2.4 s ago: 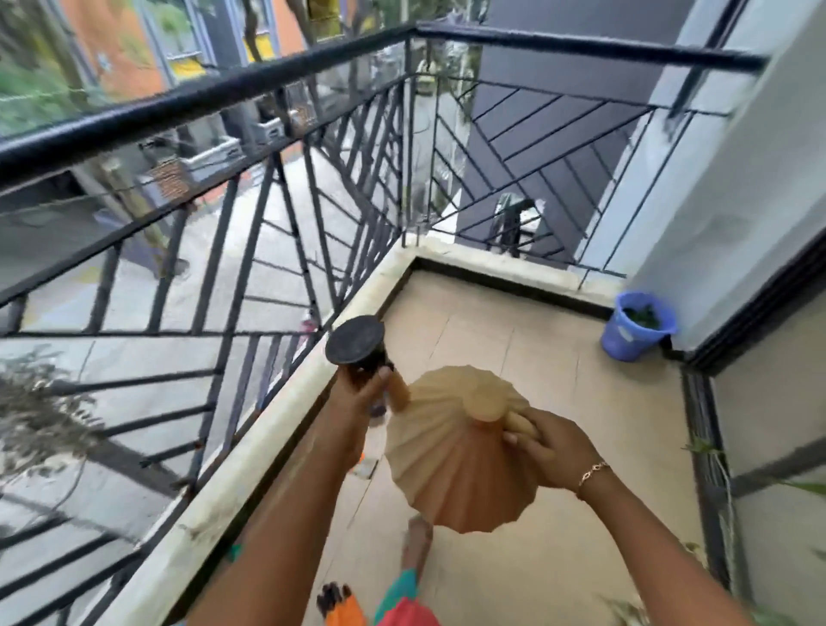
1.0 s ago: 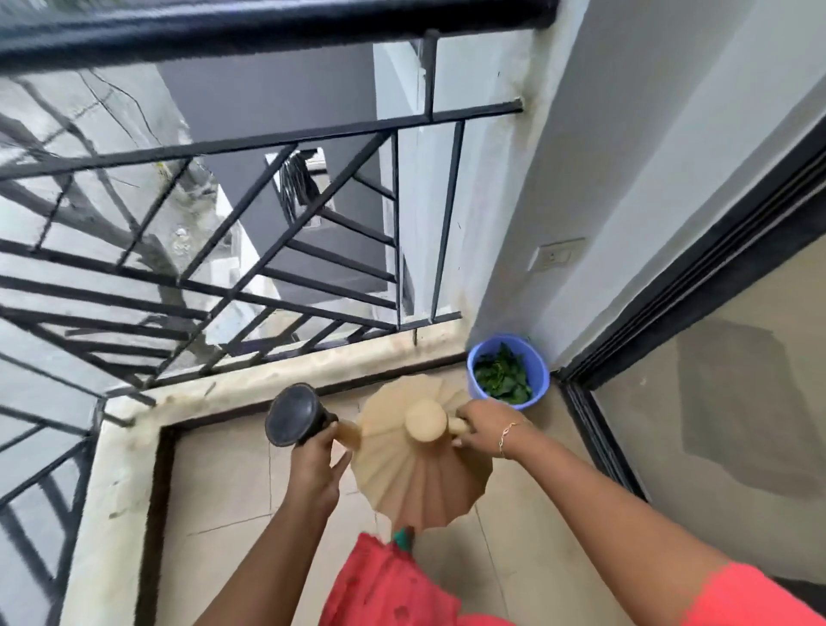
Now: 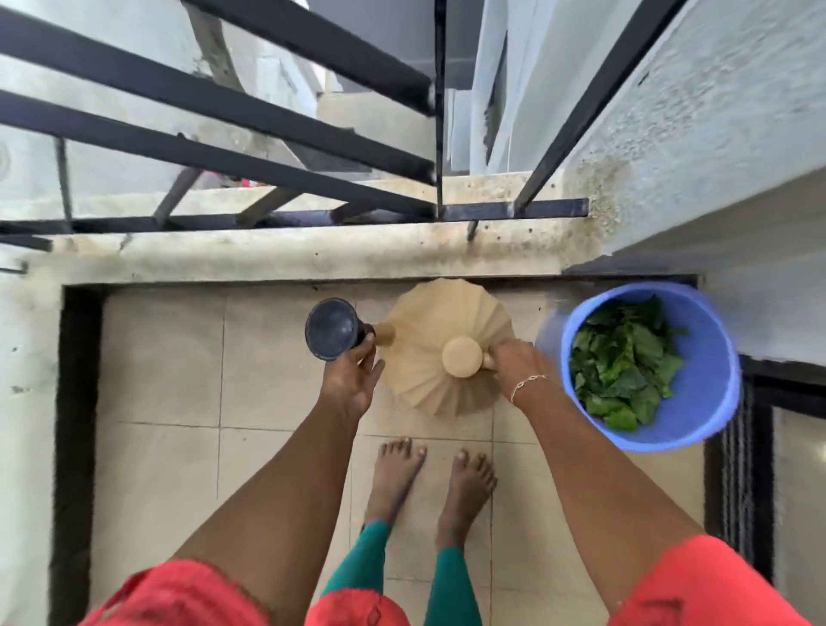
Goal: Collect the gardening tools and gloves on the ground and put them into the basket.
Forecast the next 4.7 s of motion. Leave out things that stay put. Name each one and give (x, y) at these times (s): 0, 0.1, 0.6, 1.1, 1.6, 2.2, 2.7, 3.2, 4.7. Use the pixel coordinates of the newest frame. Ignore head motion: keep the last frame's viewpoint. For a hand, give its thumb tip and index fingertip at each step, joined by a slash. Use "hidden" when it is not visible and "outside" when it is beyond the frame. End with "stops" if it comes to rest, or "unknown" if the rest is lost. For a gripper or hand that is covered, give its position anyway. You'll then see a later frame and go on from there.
left hand: (374, 341)/(370, 327) (372, 341)/(368, 327) (376, 360)/(376, 356) (392, 359)/(382, 360) (482, 549)/(420, 391) unknown
right hand: (502, 361)/(498, 354) (499, 352)/(494, 345) (490, 353)/(487, 347) (488, 355)/(488, 342) (539, 551)/(556, 454) unknown

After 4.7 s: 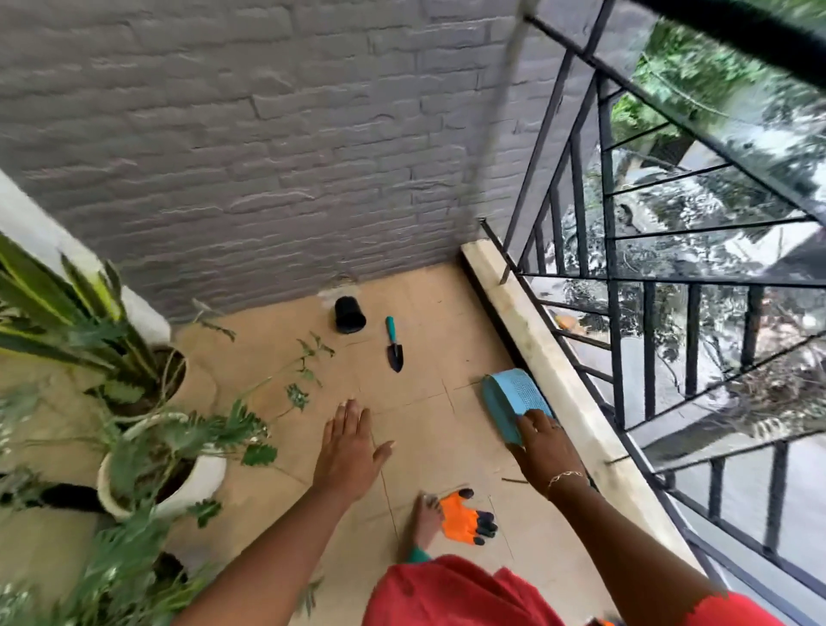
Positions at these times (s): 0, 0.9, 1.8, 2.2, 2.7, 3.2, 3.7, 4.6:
light blue plastic basket: (515, 401) (515, 401) (515, 401) (515, 401) (517, 413) (552, 423) outside outside
left hand: (402, 433)/(364, 399) (471, 317)/(468, 303) (481, 362)/(484, 363) (477, 385)/(483, 374) (502, 377)/(508, 378) (542, 364)/(558, 370) (673, 529)/(683, 537) unknown
right hand: (507, 442)/(511, 413) (564, 361)/(578, 353) (541, 441)/(542, 442) (511, 455)/(530, 456) (532, 458)/(542, 450) (560, 492)/(571, 497) outside unknown

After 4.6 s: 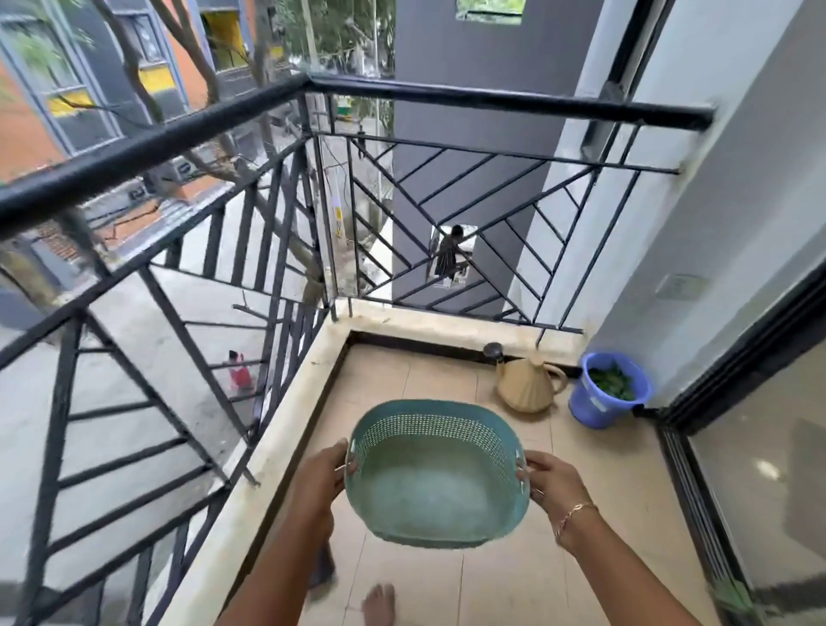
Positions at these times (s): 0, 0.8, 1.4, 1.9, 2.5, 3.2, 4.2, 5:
light blue plastic basket: (436, 472) (439, 313) (441, 314) (444, 349) (448, 356) (460, 295) hidden hidden
left hand: (348, 444)/(357, 447) (399, 287)/(401, 293) (407, 305)/(412, 303) (419, 339)/(419, 345) (427, 346)/(424, 353) (445, 302)/(438, 304) (541, 475)/(556, 483) outside
right hand: (516, 477)/(510, 460) (489, 328)/(485, 318) (475, 329)/(474, 323) (468, 363)/(471, 358) (469, 369)/(476, 365) (493, 333)/(507, 324) (478, 566)/(514, 594) outside

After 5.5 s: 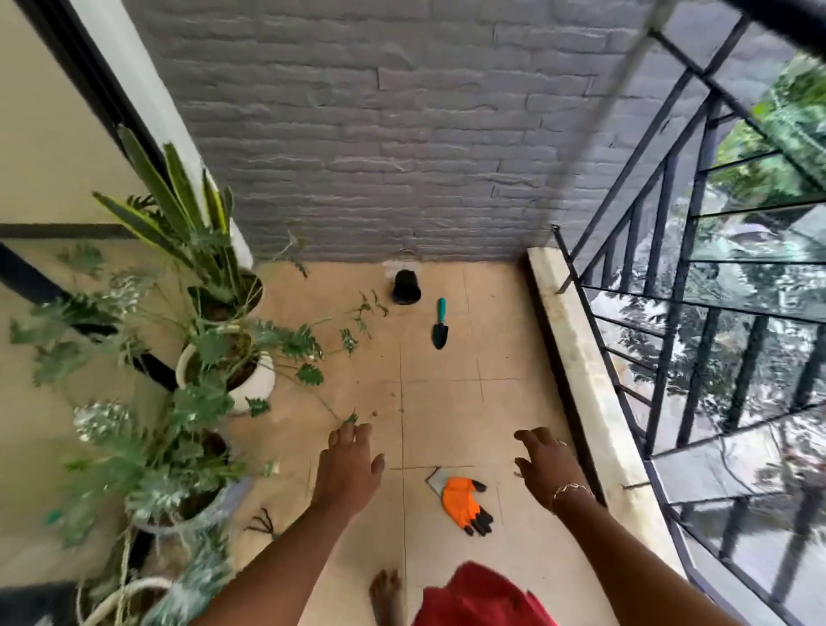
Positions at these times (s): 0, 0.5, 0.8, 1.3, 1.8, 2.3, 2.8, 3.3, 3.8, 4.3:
black trowel with teal handle: (440, 324) (440, 324) (440, 324) (440, 324) (440, 324) (441, 318) (448, 312) (442, 235) (384, 192) (313, 380)
left hand: (383, 448)/(369, 420) (422, 300)/(410, 291) (443, 249)/(432, 248) (426, 237)/(424, 242) (431, 293)/(435, 292) (428, 286)/(435, 289) (415, 284)/(415, 293) (407, 229)/(407, 236) (344, 229)/(351, 216) (339, 487)/(338, 471)
right hand: (517, 456)/(514, 429) (517, 323)/(510, 312) (516, 251)/(500, 246) (496, 244)/(493, 246) (456, 297)/(454, 298) (452, 316)/(449, 316) (453, 301)/(450, 302) (466, 240)/(453, 231) (411, 197)/(394, 181) (333, 353)/(308, 357)

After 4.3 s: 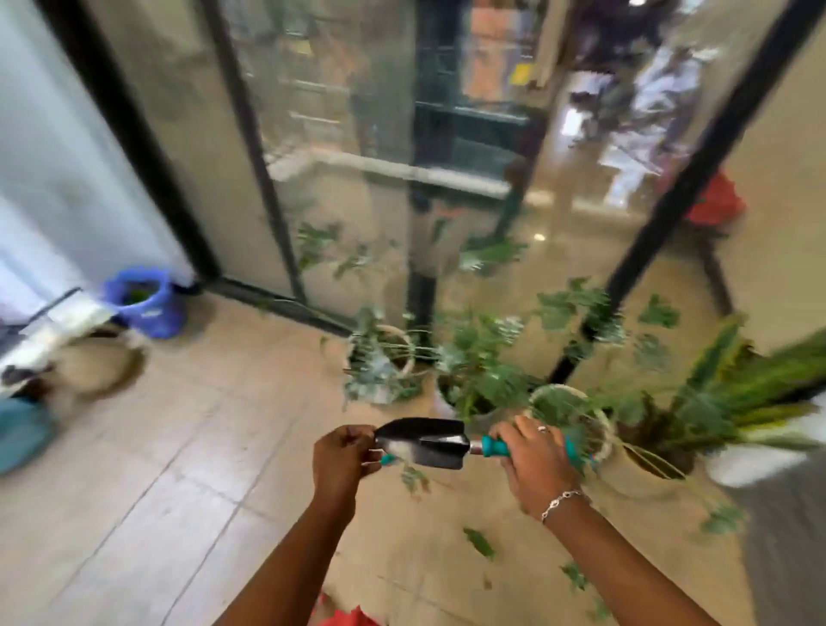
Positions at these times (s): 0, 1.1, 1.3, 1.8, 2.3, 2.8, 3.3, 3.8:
black trowel with teal handle: (470, 445) (43, 288) outside outside outside outside outside outside
left hand: (368, 438)/(378, 438) outside outside outside outside outside outside outside
right hand: (505, 483)/(496, 447) (99, 309)/(55, 285) (58, 308)/(5, 281) outside outside outside outside outside

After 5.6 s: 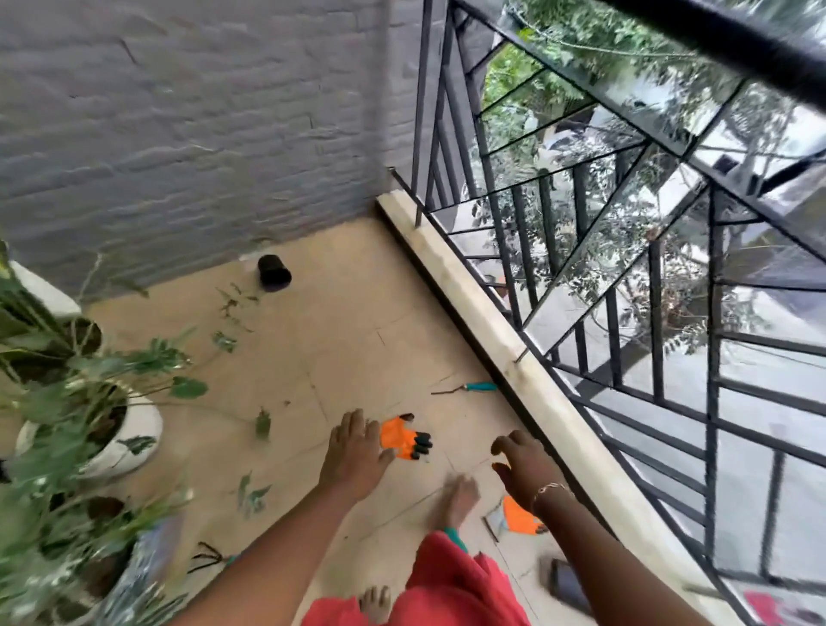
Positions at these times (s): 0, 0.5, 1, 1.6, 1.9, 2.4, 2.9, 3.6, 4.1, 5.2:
thin metal weeder with teal handle: (465, 388) (465, 388) (465, 388) (465, 388) (465, 390) (474, 355) (556, 325) outside outside outside
left hand: (393, 439)/(377, 412) (473, 316)/(453, 307) (470, 355)/(459, 371) (446, 398)/(433, 394) (445, 395)/(431, 394) (433, 342)/(429, 343) (501, 284)/(502, 279) outside outside outside
right hand: (493, 461)/(491, 443) (541, 336)/(537, 329) (496, 364)/(493, 362) (477, 389)/(471, 381) (474, 384)/(469, 382) (484, 352)/(479, 349) (553, 359)/(564, 331) outside outside outside

